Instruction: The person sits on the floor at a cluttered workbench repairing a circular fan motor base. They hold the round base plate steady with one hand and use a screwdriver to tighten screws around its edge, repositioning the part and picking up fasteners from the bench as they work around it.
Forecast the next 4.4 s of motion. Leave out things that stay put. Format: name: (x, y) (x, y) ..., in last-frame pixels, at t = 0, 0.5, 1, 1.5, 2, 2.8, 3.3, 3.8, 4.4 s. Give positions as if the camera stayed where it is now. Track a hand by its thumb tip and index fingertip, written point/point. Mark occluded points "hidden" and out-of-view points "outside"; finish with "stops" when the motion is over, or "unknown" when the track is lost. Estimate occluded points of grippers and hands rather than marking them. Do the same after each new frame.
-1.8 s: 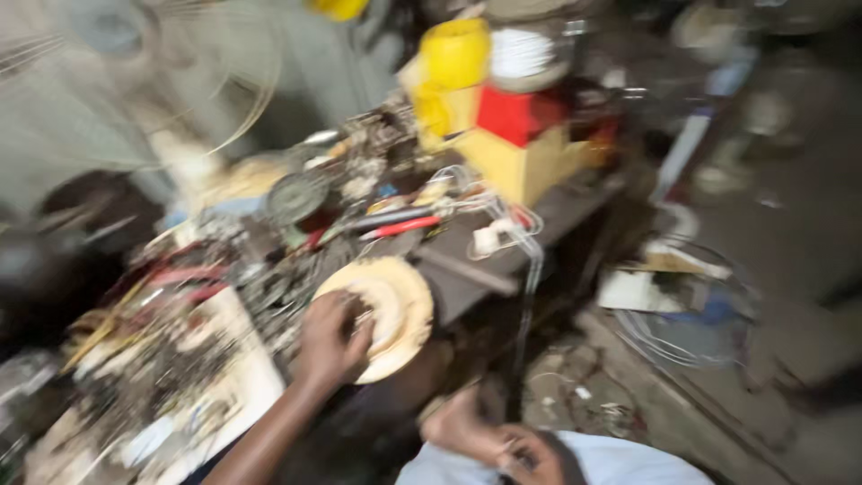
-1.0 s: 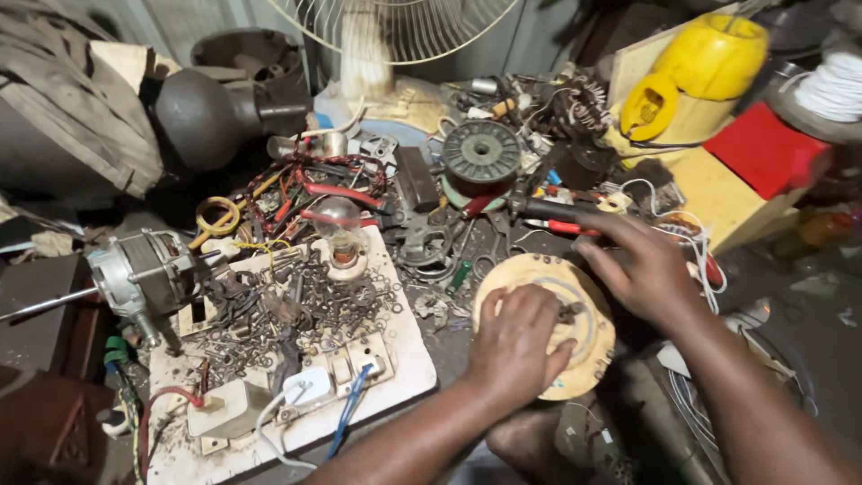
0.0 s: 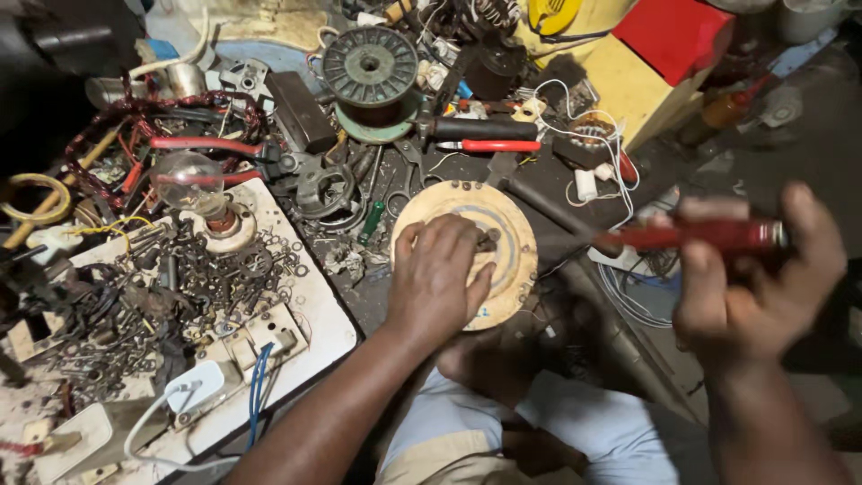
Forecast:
round cream fan motor housing: (465, 255) (476, 260) (476, 255) (479, 253) (479, 254) (490, 259) (488, 255) (502, 261) (499, 261)
red-handled screwdriver: (667, 238) (613, 316) (611, 308) (586, 314) (602, 310) (594, 298) (591, 295) (638, 274) (591, 313)
left hand: (488, 268)/(476, 229) (494, 273)/(479, 232) (496, 267)/(482, 228) (501, 270)/(490, 231) (500, 270)/(487, 230) (524, 314)/(499, 231) (520, 309)/(498, 223) (506, 309)/(499, 227) (510, 313)/(501, 233)
right hand: (694, 244)/(779, 210) (654, 341)/(715, 313) (657, 331)/(703, 289) (608, 334)/(639, 308) (624, 329)/(669, 298) (637, 315)/(689, 268) (627, 312)/(674, 257) (683, 284)/(749, 231) (629, 327)/(669, 281)

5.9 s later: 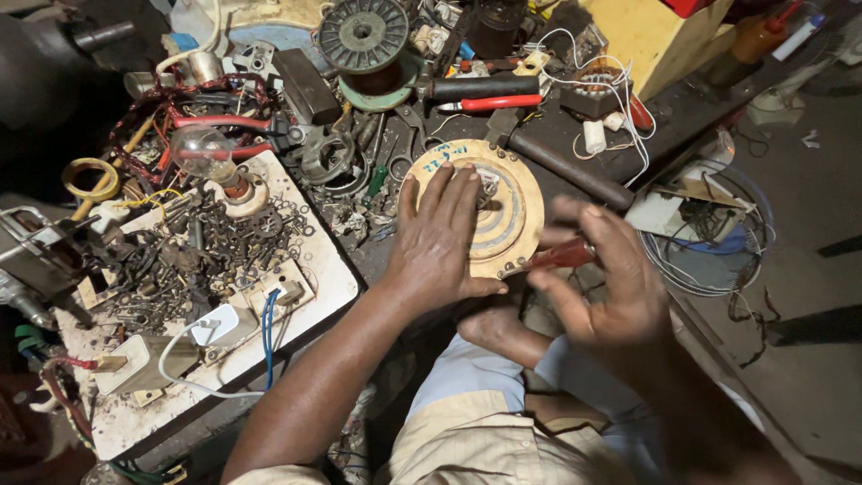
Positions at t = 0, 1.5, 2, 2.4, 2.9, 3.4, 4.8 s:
red-handled screwdriver: (558, 257) (625, 230) (629, 223) (625, 183) (620, 208) (627, 207) (639, 237)
left hand: (501, 294)/(470, 174) (497, 289)/(489, 185) (495, 289)/(488, 183) (498, 289)/(487, 184) (496, 303)/(487, 183) (494, 302)/(486, 184) (469, 305)/(467, 187)
right hand: (542, 276)/(585, 215) (605, 234)/(682, 189) (609, 219)/(694, 181) (612, 171)/(674, 116) (633, 206)/(666, 158) (649, 207)/(670, 150) (635, 244)/(710, 192)

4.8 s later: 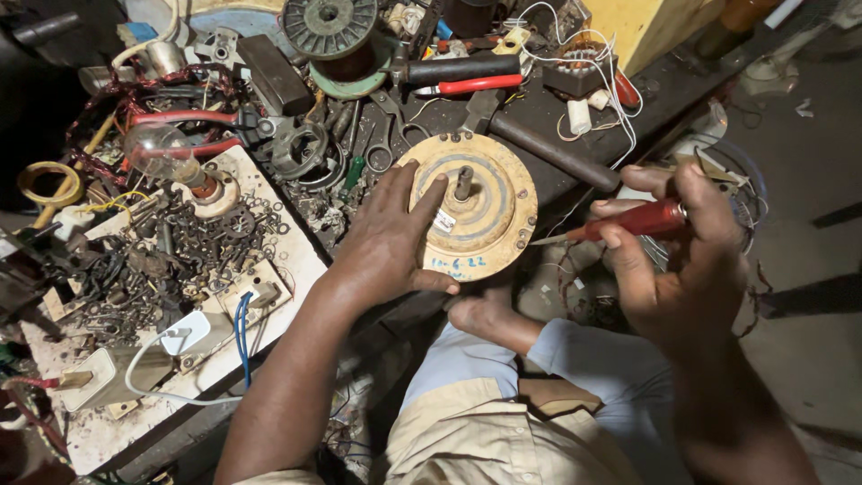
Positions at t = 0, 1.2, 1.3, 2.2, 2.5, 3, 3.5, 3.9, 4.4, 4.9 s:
red-handled screwdriver: (613, 225) (596, 227) (601, 222) (598, 216) (597, 207) (674, 234) (642, 222) (597, 248) (562, 257) (503, 245)
left hand: (447, 298)/(440, 177) (479, 299)/(456, 179) (479, 297)/(459, 180) (484, 300)/(457, 181) (484, 295)/(455, 180) (407, 274)/(400, 165) (456, 297)/(446, 179) (460, 300)/(446, 180) stops
right hand: (610, 231)/(683, 175) (568, 231)/(633, 176) (574, 238)/(622, 179) (611, 230)/(627, 158) (607, 214)/(644, 139) (680, 245)/(775, 198) (644, 234)/(720, 178) (603, 255)/(669, 204) (561, 268)/(613, 214) (496, 256)/(503, 208)

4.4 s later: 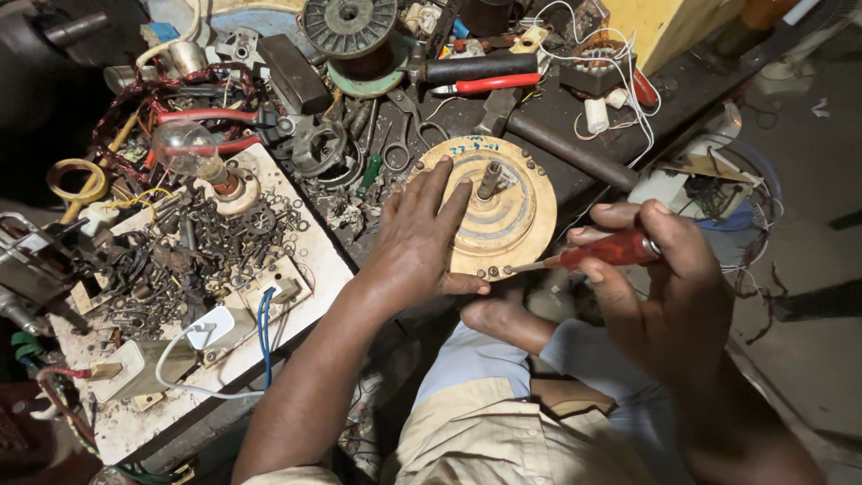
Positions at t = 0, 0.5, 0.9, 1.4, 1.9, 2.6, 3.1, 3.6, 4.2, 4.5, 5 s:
round cream fan motor housing: (485, 207) (480, 209) (483, 215) (478, 219) (501, 218) (520, 196) (491, 181) (483, 193) stops
red-handled screwdriver: (593, 253) (533, 240) (568, 259) (619, 286) (682, 319) (686, 235) (625, 215) (619, 257) (595, 238) stops
left hand: (483, 299)/(466, 179) (481, 301)/(464, 180) (486, 291)/(470, 184) (501, 292)/(472, 216) (521, 292)/(487, 213) (546, 272)/(506, 196) (521, 263)/(478, 186) (520, 263)/(471, 192) (511, 265)/(471, 194) stops
right hand: (589, 264)/(648, 210) (525, 252)/(538, 202) (519, 349)/(572, 276) (580, 281)/(601, 224) (626, 284)/(689, 224) (670, 219)/(723, 172) (635, 224)/(669, 174) (640, 270)/(717, 220) (634, 268)/(730, 218) (617, 260)/(634, 223) (624, 258)/(644, 228)

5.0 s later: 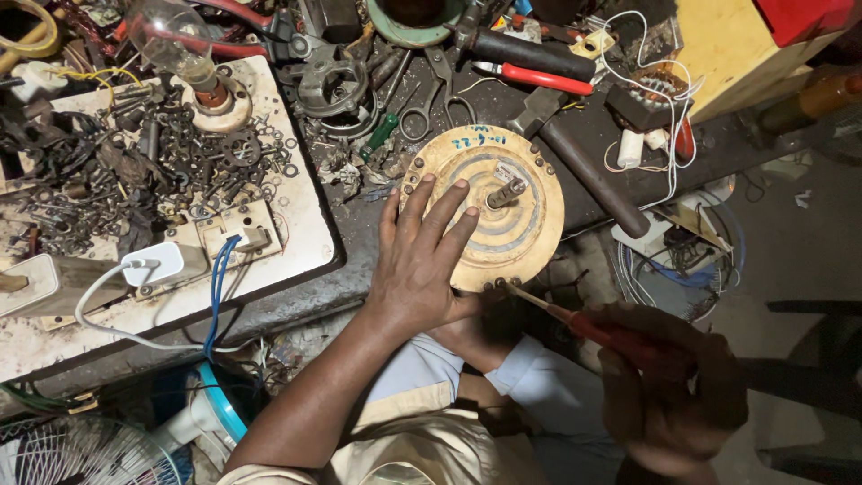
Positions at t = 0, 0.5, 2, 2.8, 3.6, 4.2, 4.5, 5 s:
red-handled screwdriver: (601, 330) (592, 316) (511, 82) (395, 52) stops
claw hammer with black grip: (524, 53) (524, 53) (524, 53) (548, 27) (570, 235) (531, 142) (573, 160) (520, 259)
left hand: (488, 296)/(472, 209) (499, 296)/(471, 211) (500, 291)/(472, 205) (493, 288)/(466, 202) (495, 288)/(468, 210) (489, 283)/(462, 208) (488, 284)/(440, 188) (488, 286)/(423, 177)
right hand: (612, 341)/(643, 317) (584, 333)/(641, 294) (563, 147)/(599, 77) (567, 64)/(594, 35) (594, 284)/(607, 241) (552, 171)/(556, 125) (597, 225)/(603, 170) (556, 304)/(555, 258)

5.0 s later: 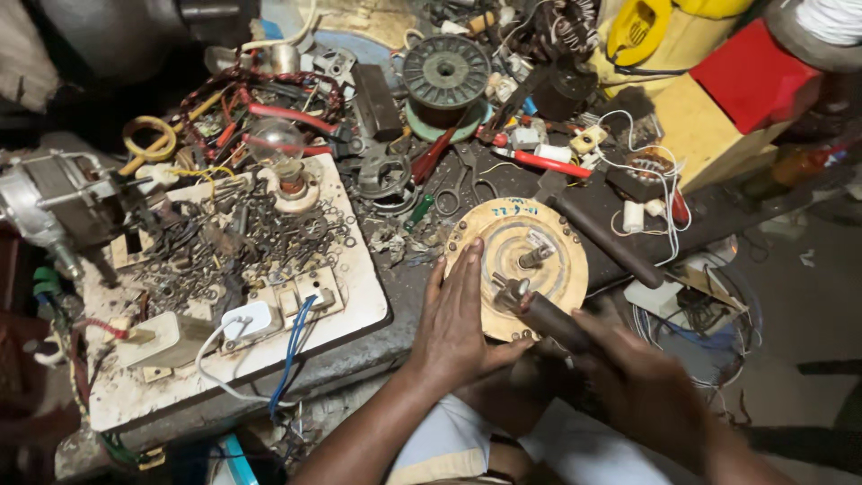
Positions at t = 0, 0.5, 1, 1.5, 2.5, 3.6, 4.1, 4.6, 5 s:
claw hammer with black grip: (552, 319) (627, 269) (571, 186) (535, 169) stops
left hand: (529, 344)/(471, 248) (528, 338)/(478, 251) (527, 337)/(492, 257) (522, 339)/(494, 262) (535, 265)/(533, 244) (533, 261)/(536, 239) (532, 249)/(532, 230) (537, 241)/(537, 222) (539, 246)/(543, 227)
right hand: (593, 359)/(587, 316) (642, 315)/(650, 268) (591, 222)/(606, 185) (587, 273)/(593, 239) (559, 254)/(556, 224) (566, 244)/(554, 224) (565, 246)/(556, 219) (522, 269)/(533, 232) (522, 262)/(527, 240)

